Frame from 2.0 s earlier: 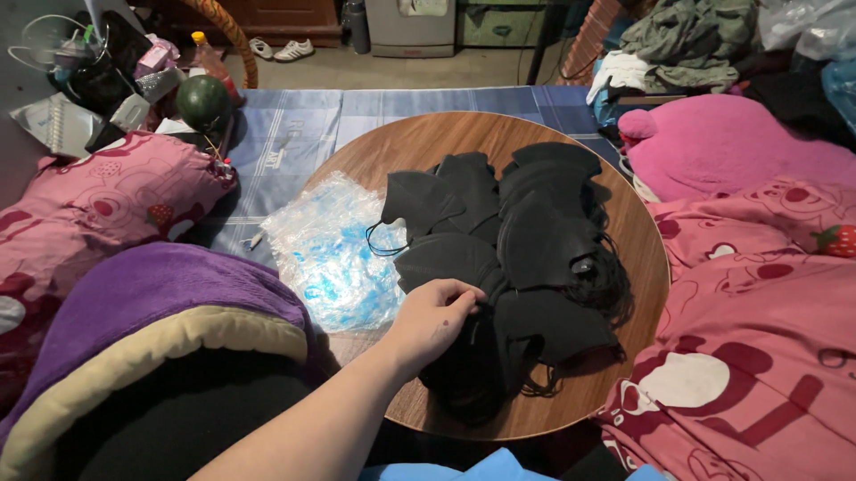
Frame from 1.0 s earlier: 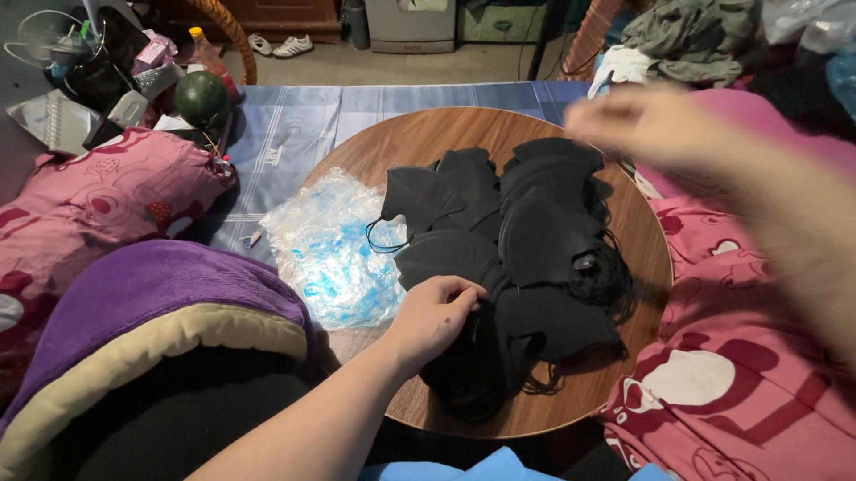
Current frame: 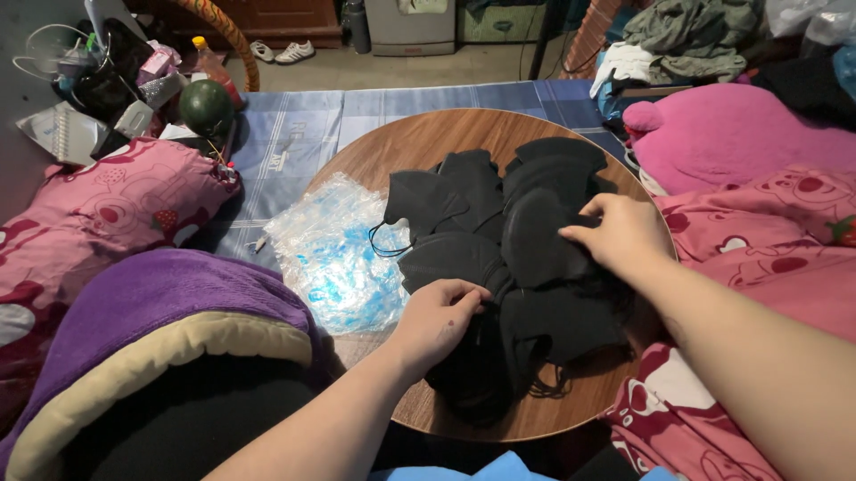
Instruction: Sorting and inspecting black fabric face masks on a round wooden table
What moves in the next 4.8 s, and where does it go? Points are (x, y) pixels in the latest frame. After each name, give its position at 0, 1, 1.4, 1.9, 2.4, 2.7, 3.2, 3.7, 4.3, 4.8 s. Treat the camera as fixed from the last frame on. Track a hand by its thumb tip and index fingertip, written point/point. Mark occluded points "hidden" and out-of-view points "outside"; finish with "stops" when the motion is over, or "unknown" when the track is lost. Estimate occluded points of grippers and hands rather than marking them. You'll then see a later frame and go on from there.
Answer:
black fabric face mask: (544, 240) (495, 244) (482, 262) (448, 247) (446, 250) (448, 253) (449, 253) (449, 254) hidden hidden
black fabric face mask: (554, 326) (554, 326) (554, 326) (554, 326) (554, 326) (532, 326) (560, 330) (564, 246) (457, 240) (460, 242)
left hand: (477, 291)/(489, 293) (459, 217)/(490, 242) (451, 219)/(496, 242) (413, 236)/(434, 251) (417, 237)/(438, 252) (419, 240)/(441, 255) (420, 241)/(439, 254) (420, 242)/(439, 256) (418, 206)/(435, 222) (443, 227)/(455, 250)
right hand: (569, 233)/(586, 219) (514, 218)/(518, 202) (499, 236)/(509, 223) (520, 260)/(526, 243) (534, 320)/(587, 284) (527, 348)/(569, 318) (558, 329)/(580, 321) (595, 221)/(591, 230) (511, 238)/(479, 228) (496, 243)/(497, 173)

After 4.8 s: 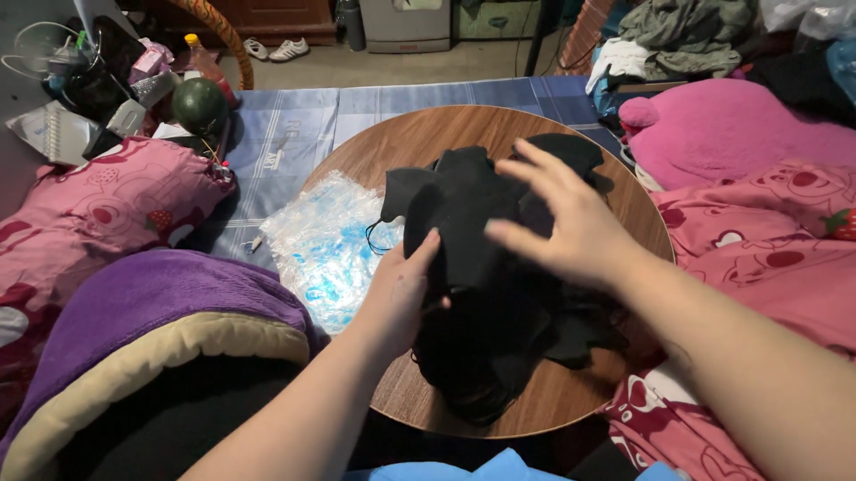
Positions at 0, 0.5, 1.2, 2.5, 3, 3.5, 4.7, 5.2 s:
black fabric face mask: (457, 240) (446, 248) (429, 232) hidden hidden hidden hidden hidden
black fabric face mask: (540, 229) (540, 229) (533, 186) (464, 249) (460, 250) (440, 235) (451, 257) hidden
black fabric face mask: hidden hidden hidden hidden hidden hidden (540, 197) (461, 230)
left hand: (441, 225)/(453, 247) (429, 225)/(459, 251) (404, 208)/(433, 216) (453, 217)/(476, 230) (462, 224)/(481, 240) (403, 219)/(429, 243) (431, 235)/(463, 262) (385, 206)/(451, 226)
right hand: (494, 240)/(494, 170) (521, 261)/(495, 241) (573, 160)/(577, 144) (482, 222)/(485, 203) (476, 235)/(471, 199) (504, 241)/(504, 212) (562, 151)/(570, 160) (493, 218)/(499, 214)

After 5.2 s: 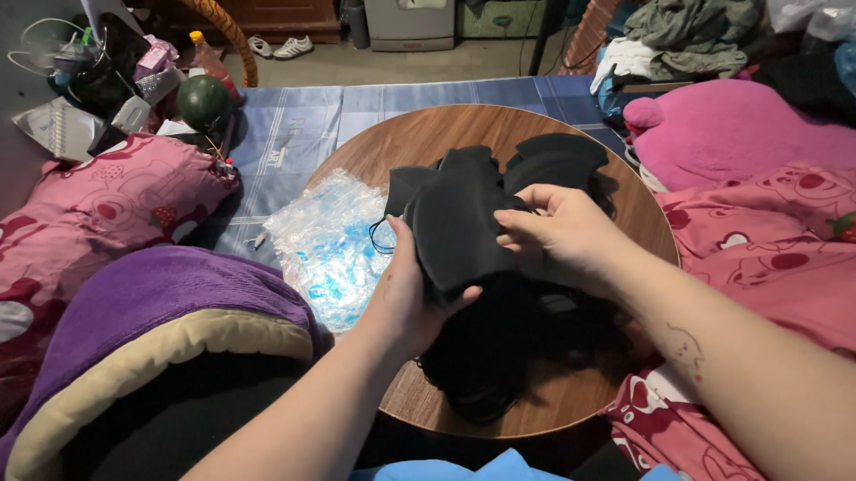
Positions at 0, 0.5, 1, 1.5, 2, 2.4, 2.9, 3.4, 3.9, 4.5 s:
black fabric face mask: (465, 230) (461, 242) (465, 247) (468, 261) (465, 249) (447, 241) (450, 247) stops
left hand: (390, 205)/(455, 225) (385, 206)/(457, 225) (458, 221)/(474, 246) (487, 245)/(486, 275) (469, 240)/(473, 279) (416, 218)/(440, 260) (423, 218)/(446, 260) stops
right hand: (497, 218)/(503, 214) (499, 228)/(499, 210) (490, 211)/(498, 177) (463, 246)/(455, 202) (483, 267)/(486, 188) (512, 237)/(524, 187) (538, 264)/(558, 217) (537, 256)/(568, 206) (537, 254)/(567, 204) (543, 227)/(561, 197)

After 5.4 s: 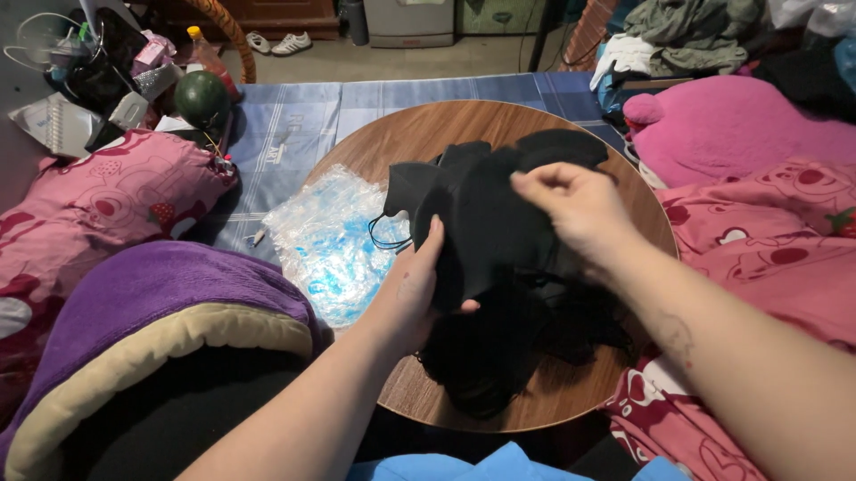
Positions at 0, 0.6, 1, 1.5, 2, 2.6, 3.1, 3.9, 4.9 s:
black fabric face mask: (498, 220) (474, 248) (473, 245) (473, 263) (473, 262) (442, 237) (453, 244) stops
black fabric face mask: hidden hidden hidden hidden hidden (538, 234) (538, 234) (540, 225) (525, 184)
left hand: (444, 210)/(467, 235) (424, 187)/(480, 227) (467, 228)/(481, 247) (490, 247)/(491, 276) (466, 232)/(480, 275) (405, 208)/(435, 247) (420, 213)/(444, 253) (427, 215)/(453, 252) (429, 208)/(469, 242)
right hand: (520, 178)/(527, 178) (482, 213)/(488, 211) (482, 203)/(491, 188) (462, 225)/(451, 200) (467, 241)/(458, 206) (511, 224)/(533, 203) (534, 256)/(572, 203) (546, 202)/(564, 189) (556, 144)/(560, 149)

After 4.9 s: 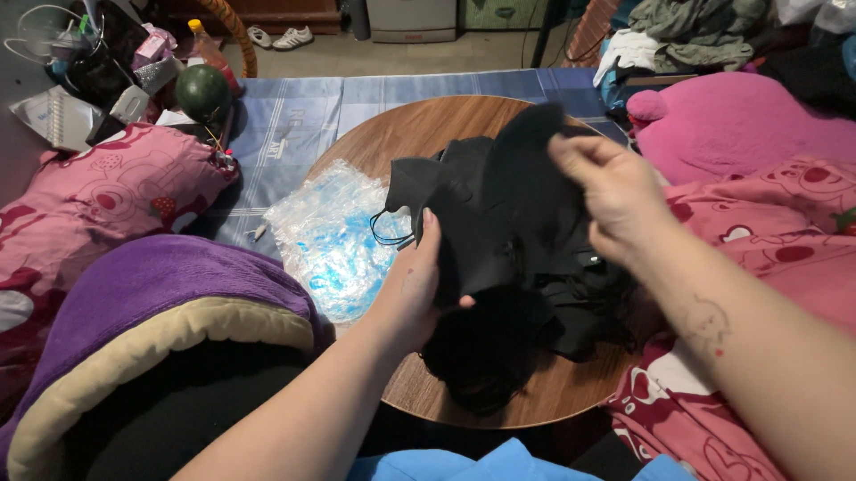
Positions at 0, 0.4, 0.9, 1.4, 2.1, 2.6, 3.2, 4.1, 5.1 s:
black fabric face mask: (528, 180) (476, 238) (477, 241) (474, 242) (472, 229) (455, 224) (460, 233) stops
black fabric face mask: hidden hidden hidden hidden hidden hidden (542, 225) (547, 229) (551, 175)
left hand: (431, 203)/(471, 238) (406, 189)/(471, 223) (471, 222)/(485, 247) (493, 235)/(491, 260) (469, 215)/(482, 253) (422, 206)/(443, 238) (440, 218)/(455, 248) (438, 218)/(453, 249) (433, 212)/(456, 247)
right hand: (560, 140)/(564, 144) (494, 201)/(493, 191) (493, 210)/(490, 199) (483, 200)/(460, 164) (478, 243)/(478, 166) (507, 231)/(510, 210) (536, 253)/(559, 205) (561, 215)/(576, 201) (581, 138)/(587, 138)

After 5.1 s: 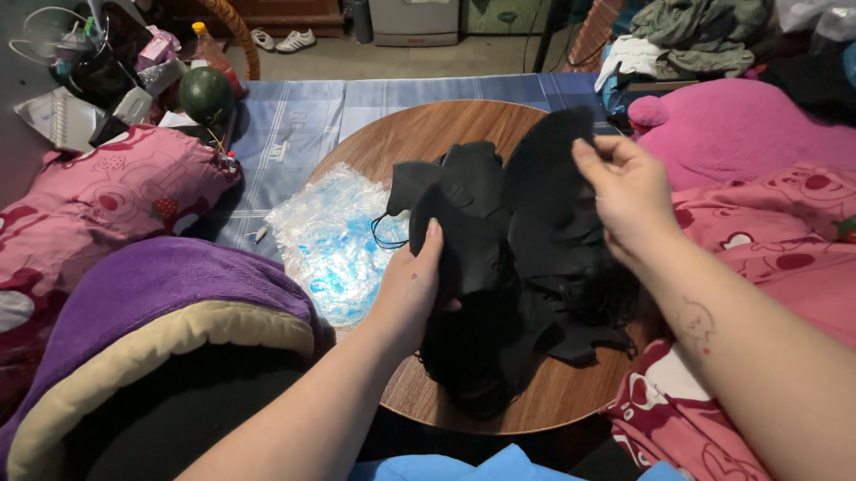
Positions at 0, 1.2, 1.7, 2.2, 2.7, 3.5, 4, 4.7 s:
black fabric face mask: (551, 180) (476, 247) (477, 246) (474, 256) (473, 265) (461, 238) (442, 227) (440, 234)
left hand: (433, 216)/(457, 251) (398, 189)/(472, 227) (470, 222)/(487, 253) (479, 231)/(486, 267) (486, 239)/(484, 287) (438, 215)/(459, 258) (403, 204)/(435, 246) (407, 208)/(436, 251)
right hand: (581, 144)/(588, 143) (481, 215)/(496, 214) (479, 209)/(496, 187) (467, 220)/(466, 181) (461, 235)/(452, 208) (497, 273)/(495, 229) (500, 239)/(508, 215) (536, 265)/(568, 203)

